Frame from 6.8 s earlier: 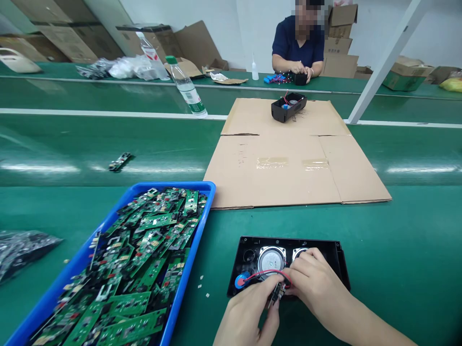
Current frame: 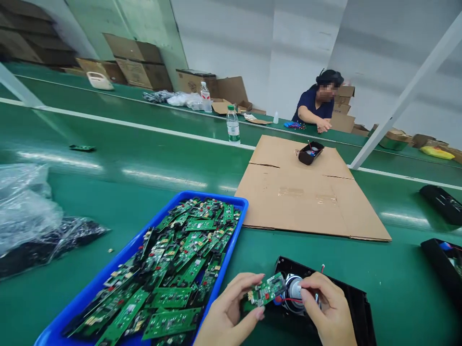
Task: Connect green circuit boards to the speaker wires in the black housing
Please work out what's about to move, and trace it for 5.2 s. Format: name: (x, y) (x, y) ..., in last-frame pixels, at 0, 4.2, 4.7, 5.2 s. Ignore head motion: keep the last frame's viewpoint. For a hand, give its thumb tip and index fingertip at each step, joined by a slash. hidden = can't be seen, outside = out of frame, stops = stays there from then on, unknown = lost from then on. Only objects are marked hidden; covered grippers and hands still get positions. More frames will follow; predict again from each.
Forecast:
green circuit board: (266, 290) (299, 307) (302, 305) (307, 317)
right hand: (303, 289)/(297, 293) (316, 306)/(311, 318) (318, 306)/(310, 314) (316, 306)/(307, 308)

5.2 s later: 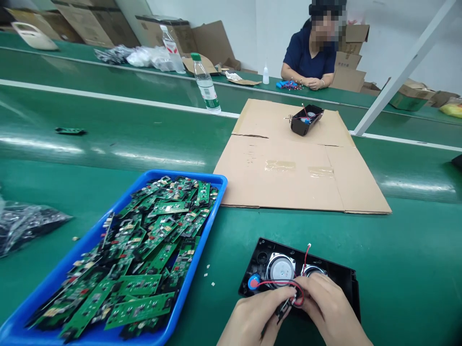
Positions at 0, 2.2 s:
green circuit board: (286, 305) (281, 292)
left hand: (281, 305)/(299, 295) (288, 295)/(290, 286)
right hand: (297, 293)/(290, 292) (305, 291)/(300, 297)

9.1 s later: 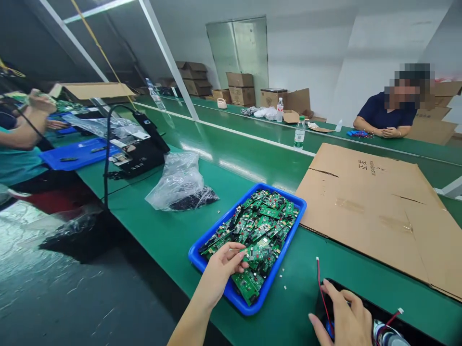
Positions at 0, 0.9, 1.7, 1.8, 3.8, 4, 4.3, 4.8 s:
green circuit board: hidden (326, 290) (337, 305) (338, 305) hidden hidden (356, 334) (357, 340)
left hand: (251, 252)/(244, 251) (323, 289)/(331, 287) (348, 330)/(344, 305) (349, 331)/(345, 305) unknown

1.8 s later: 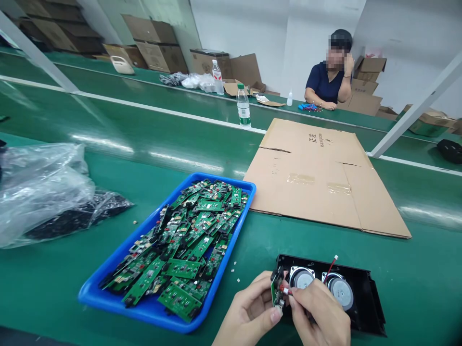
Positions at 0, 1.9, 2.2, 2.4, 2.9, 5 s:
green circuit board: (278, 288) hidden hidden (304, 298) (305, 302) (308, 301)
right hand: (296, 295)/(287, 302) (325, 296)/(318, 308) (327, 294)/(312, 296) (323, 294)/(311, 302) (320, 294)/(314, 308) (327, 294)/(316, 304)

